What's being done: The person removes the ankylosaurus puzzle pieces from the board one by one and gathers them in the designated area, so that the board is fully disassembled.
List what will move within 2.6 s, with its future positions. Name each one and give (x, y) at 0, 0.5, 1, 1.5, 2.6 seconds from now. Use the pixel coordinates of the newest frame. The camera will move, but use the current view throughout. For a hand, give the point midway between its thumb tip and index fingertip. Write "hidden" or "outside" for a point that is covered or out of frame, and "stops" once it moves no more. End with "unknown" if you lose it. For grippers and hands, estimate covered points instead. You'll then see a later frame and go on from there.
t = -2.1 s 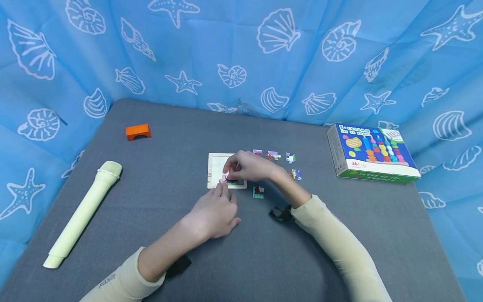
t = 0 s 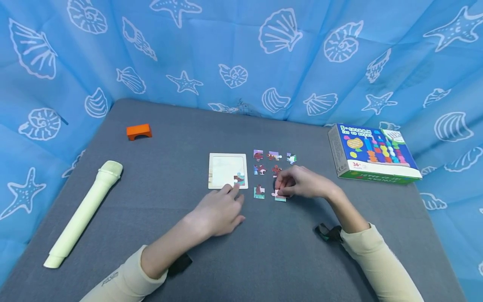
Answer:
maroon and teal puzzle piece: (239, 180) (239, 180) (239, 179) (239, 179) (290, 188)
right hand: (283, 192) (266, 182) (245, 177) (244, 177) (299, 184)

